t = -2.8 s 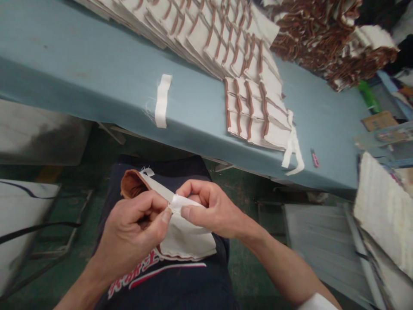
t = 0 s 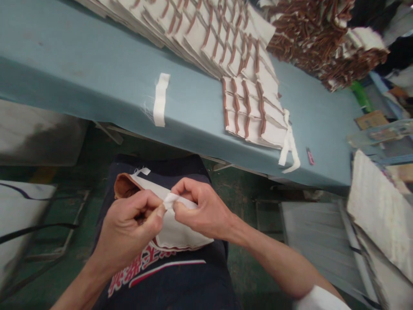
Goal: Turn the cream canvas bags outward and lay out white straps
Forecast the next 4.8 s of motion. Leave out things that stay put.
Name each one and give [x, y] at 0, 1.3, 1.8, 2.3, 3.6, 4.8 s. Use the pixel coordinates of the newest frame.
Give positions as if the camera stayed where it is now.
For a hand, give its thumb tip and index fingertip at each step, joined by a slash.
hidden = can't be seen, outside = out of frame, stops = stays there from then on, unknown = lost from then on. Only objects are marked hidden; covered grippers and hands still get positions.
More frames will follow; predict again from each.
cream canvas bag with brown lining: [169, 220] [157, 212] [161, 202] [163, 194] [162, 198] [142, 190]
left hand: [161, 208]/[160, 222] [127, 212]/[138, 236] unknown
right hand: [172, 213]/[172, 205] [173, 202]/[179, 210] [176, 208]/[184, 214] [173, 191]/[180, 198] [168, 187]/[175, 192] [157, 191]/[173, 197]

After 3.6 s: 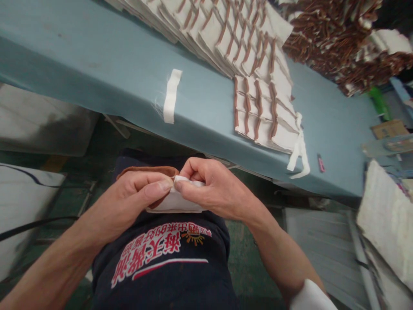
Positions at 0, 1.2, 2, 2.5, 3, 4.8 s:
cream canvas bag with brown lining: [169, 195] [149, 186] [162, 189] [165, 194] [168, 209] [175, 209]
right hand: [175, 185]/[182, 190] [164, 187]/[179, 195] [167, 188]/[177, 193] [159, 193]/[178, 198] [160, 199]/[181, 208] [142, 211]/[182, 193]

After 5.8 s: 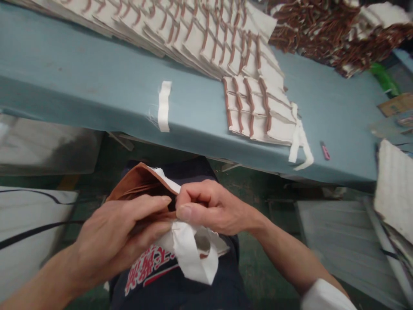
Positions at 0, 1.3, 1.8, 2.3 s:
cream canvas bag with brown lining: [171, 220] hidden hidden [212, 177]
right hand: [166, 222]/[191, 220] [175, 168]/[164, 178] unknown

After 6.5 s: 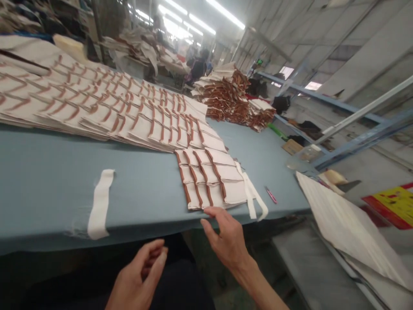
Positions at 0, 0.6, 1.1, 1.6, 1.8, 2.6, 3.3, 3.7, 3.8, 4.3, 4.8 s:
cream canvas bag with brown lining: [192, 196] [195, 191] [193, 196] [187, 281] [181, 280] outside outside hidden outside outside outside
right hand: [203, 219]/[201, 214] [203, 205]/[212, 188] [211, 192]/[211, 187] [214, 203]/[216, 187] [221, 235]/[228, 204] outside unknown

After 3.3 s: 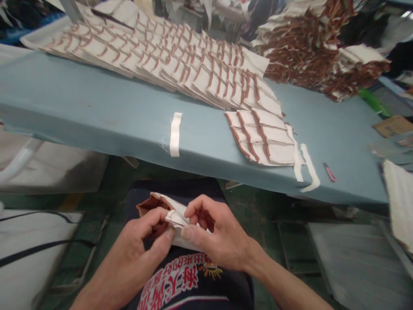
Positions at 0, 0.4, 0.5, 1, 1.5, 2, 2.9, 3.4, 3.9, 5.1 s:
cream canvas bag with brown lining: [174, 222] [173, 232] [173, 229] [170, 223] [175, 223] [176, 218] [177, 218] [180, 224] [174, 213] [176, 225]
left hand: [176, 227]/[176, 235] [171, 227]/[175, 240] [171, 227]/[177, 236] [165, 230]/[167, 244] [175, 226]/[179, 242] [179, 226]/[180, 243] [178, 226]/[184, 237] [176, 222]/[182, 227] unknown
right hand: [173, 234]/[185, 225] [160, 229]/[179, 225] [165, 225]/[178, 225] [173, 229]/[175, 233] [184, 227]/[184, 231] [184, 223]/[191, 229] [186, 219]/[189, 227] [182, 218]/[189, 223] [182, 219]/[189, 223] [177, 228]/[188, 227]

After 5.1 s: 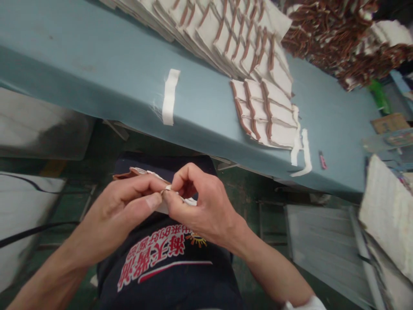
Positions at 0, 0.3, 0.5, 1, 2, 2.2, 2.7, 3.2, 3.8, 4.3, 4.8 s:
cream canvas bag with brown lining: [163, 191] [168, 201] [164, 197] [154, 201] [158, 179] [160, 177] [157, 169] [158, 162] [169, 154] [160, 135] hidden
left hand: [161, 195]/[168, 207] [174, 196]/[171, 210] [168, 197]/[167, 212] unknown
right hand: [164, 195]/[176, 195] [155, 199]/[179, 197] [170, 199]/[176, 200] [156, 215]/[167, 212] [161, 186]/[174, 191] [165, 183]/[174, 184] [162, 174]/[179, 184] [166, 158]/[169, 163] [166, 124]/[156, 118] [162, 113]/[159, 118] [167, 107]/[162, 109]

